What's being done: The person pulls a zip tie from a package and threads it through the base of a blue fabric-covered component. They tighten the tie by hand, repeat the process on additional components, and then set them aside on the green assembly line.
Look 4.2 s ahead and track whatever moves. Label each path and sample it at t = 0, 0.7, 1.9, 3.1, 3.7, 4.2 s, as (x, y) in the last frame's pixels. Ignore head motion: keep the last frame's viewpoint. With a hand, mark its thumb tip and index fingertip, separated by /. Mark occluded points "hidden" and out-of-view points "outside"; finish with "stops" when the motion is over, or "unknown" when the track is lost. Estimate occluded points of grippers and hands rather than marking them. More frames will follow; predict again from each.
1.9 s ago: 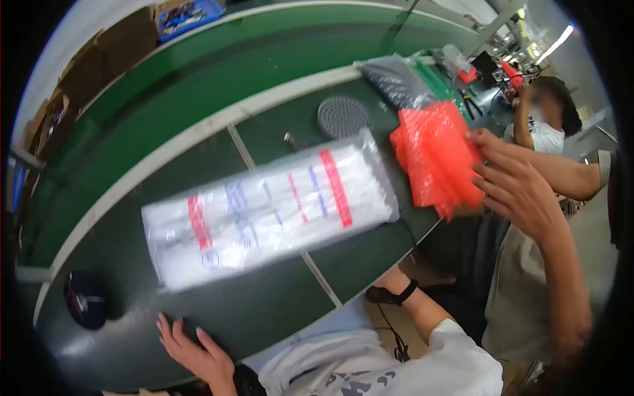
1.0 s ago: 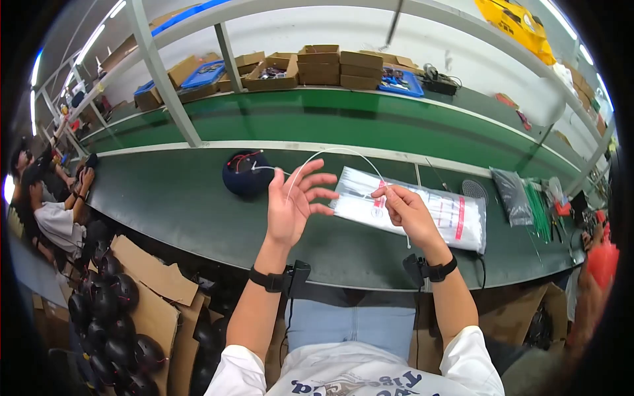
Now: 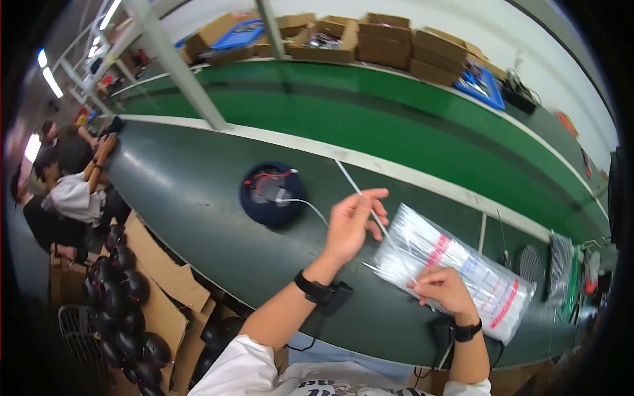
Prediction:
clear bag of white zip ties: (453, 272) (444, 263) (491, 278) (490, 244) (481, 292) (481, 292)
white zip tie: (382, 230) (416, 201) hidden (469, 175) (404, 189) (392, 197)
left hand: (368, 195)/(383, 192) (395, 203)/(407, 200) (420, 228)/(424, 199) (415, 228)/(412, 206) (407, 198)/(414, 208) (384, 186)/(395, 191)
right hand: (416, 288)/(413, 286) (460, 233)/(458, 240) (462, 247)/(465, 243) (478, 228)/(483, 228) (406, 220)/(401, 225) (400, 231)/(398, 237)

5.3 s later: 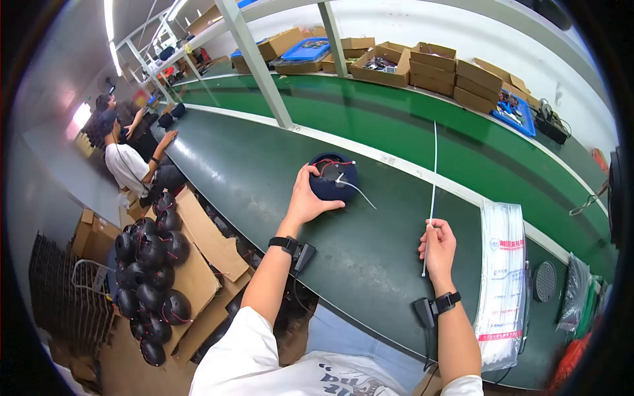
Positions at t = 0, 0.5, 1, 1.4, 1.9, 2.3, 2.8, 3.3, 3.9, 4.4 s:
white zip tie: (433, 198) (431, 208) (429, 200) (423, 191) (378, 201) (370, 224) (382, 210) (377, 203) (384, 205) (389, 209)
round blue fabric-covered component: (333, 179) (354, 166) (338, 159) (328, 157) stops
left hand: (339, 203)/(316, 174) (316, 183)/(352, 152) (347, 178)/(316, 160) (332, 164)/(289, 149) (353, 160)/(369, 164) (309, 159)/(326, 160) (321, 158)/(336, 150) (328, 154)/(336, 149) (345, 159)/(345, 150) (251, 168)/(239, 164)
right hand: (428, 224)/(426, 223) (427, 225)/(424, 223) (430, 224)/(427, 226) (425, 228)/(422, 227) (408, 247)/(408, 249) (398, 257)/(400, 258) (409, 238)/(410, 242) stops

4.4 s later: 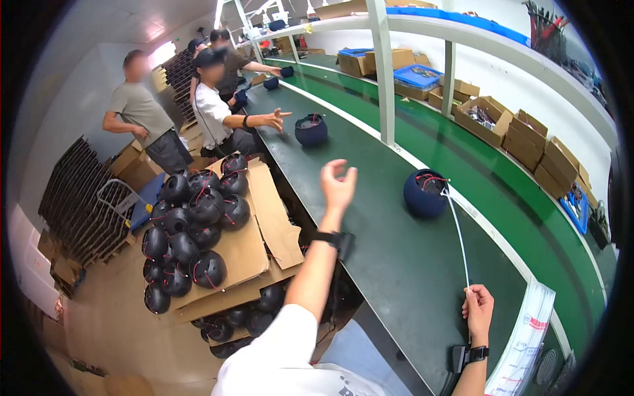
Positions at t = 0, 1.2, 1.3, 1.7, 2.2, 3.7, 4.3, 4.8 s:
white zip tie: (465, 257) (522, 322) (503, 356) (487, 387) outside (465, 384) (460, 365) (475, 371)
round blue fabric-covered component: (311, 131) (452, 297) (464, 310) (463, 325) stops
left hand: (355, 170)/(343, 161) (457, 335)/(445, 302) (460, 354)/(466, 317) (458, 352)/(493, 318) (459, 380)/(490, 354) (480, 367)/(484, 363) (468, 332)/(473, 330) (480, 340)/(490, 332)
right hand: (469, 289)/(466, 293) (497, 367)/(495, 356) (480, 395)/(475, 385) outside outside outside outside outside/(474, 391)

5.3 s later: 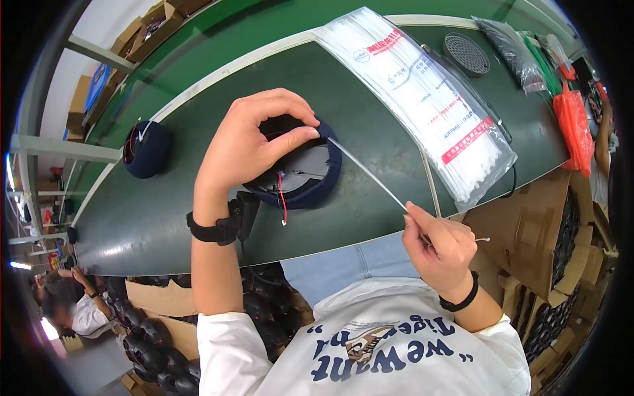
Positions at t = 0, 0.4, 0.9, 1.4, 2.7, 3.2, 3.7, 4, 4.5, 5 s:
white zip tie: (386, 189) (384, 189) (384, 187) (386, 191) (356, 185) (382, 162) (381, 151) (337, 123) (386, 139) (372, 137)
left hand: (310, 136)/(309, 123) (314, 133)/(308, 123) (315, 133)/(309, 123) (312, 135)/(309, 123) (312, 126)/(314, 116) (311, 124)/(315, 114) (306, 120)/(309, 110) (308, 122)/(313, 110) (306, 118)/(308, 108) (301, 114)/(302, 104)
right hand: (410, 217)/(410, 203) (409, 219)/(408, 205) (409, 216)/(409, 203) (406, 219)/(407, 206) (372, 208)/(366, 187) (364, 155)/(363, 137) (364, 142)/(360, 128) (347, 133)/(346, 119) (366, 138)/(367, 123) (383, 150)/(384, 146)

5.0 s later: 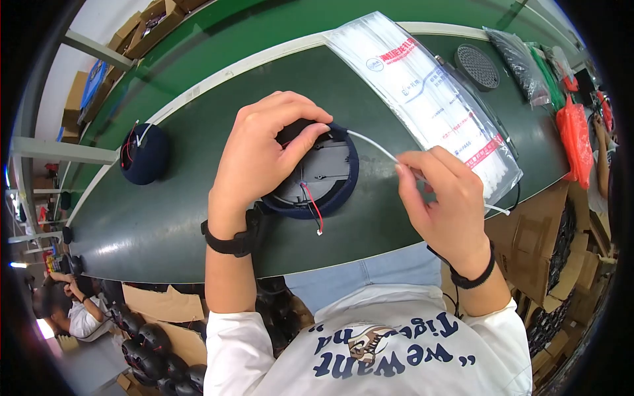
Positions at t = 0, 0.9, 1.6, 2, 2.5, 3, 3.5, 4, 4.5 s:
white zip tie: (392, 158) (361, 128) (374, 136) (362, 126) (367, 115) (347, 110) (351, 111) (351, 110) (332, 110)
round blue fabric-covered component: (310, 168) (310, 167) (301, 166) (304, 163) (302, 161) (305, 157) stops
left hand: (318, 129)/(321, 118) (320, 127)/(326, 114) (289, 129)/(291, 98) (308, 115)/(312, 106) (308, 113)/(312, 105) (306, 111)/(309, 101) stops
right hand: (403, 172)/(404, 167) (374, 141)/(372, 130) (369, 141)/(372, 127) (359, 128)/(358, 121) (389, 119)/(390, 117) (361, 118)/(362, 110) (357, 113)/(355, 107) (372, 116)/(372, 111) (347, 112)/(348, 107)

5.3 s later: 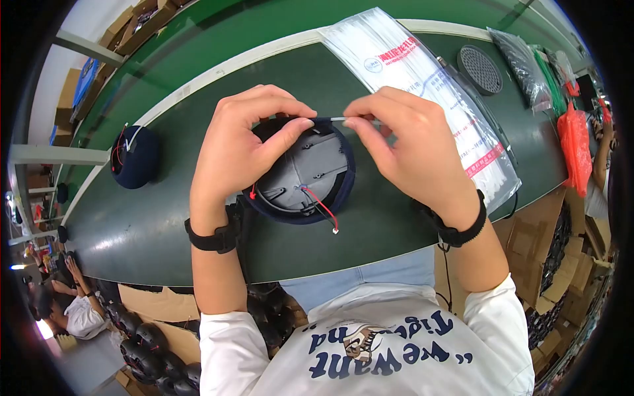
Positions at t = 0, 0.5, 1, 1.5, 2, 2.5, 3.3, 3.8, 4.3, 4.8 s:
white zip tie: (339, 119) (326, 136) (335, 121) (351, 128) (334, 122) (350, 126) (377, 156) (362, 154) (309, 142) (315, 139)
round blue fabric-covered component: (299, 169) (302, 168) (300, 169) (302, 171) (304, 173) (305, 175) (304, 174) (309, 183) (296, 207) (296, 210)
left hand: (302, 124)/(305, 113) (302, 122)/(305, 111) (303, 125)/(303, 113) (305, 124)/(305, 114) (308, 129)/(308, 117) (312, 135)/(316, 106) (351, 194)/(347, 179) (327, 141)/(328, 129) (294, 149)/(292, 140) (303, 153)/(296, 143)
right hand: (352, 126)/(356, 120) (350, 132)/(354, 128) (351, 127)/(355, 123) (334, 128)/(336, 125) (352, 126)/(353, 120) (374, 170)/(368, 158) (403, 137)/(404, 133) (366, 132)/(367, 102) (328, 154)/(326, 142) (331, 148)/(330, 139)

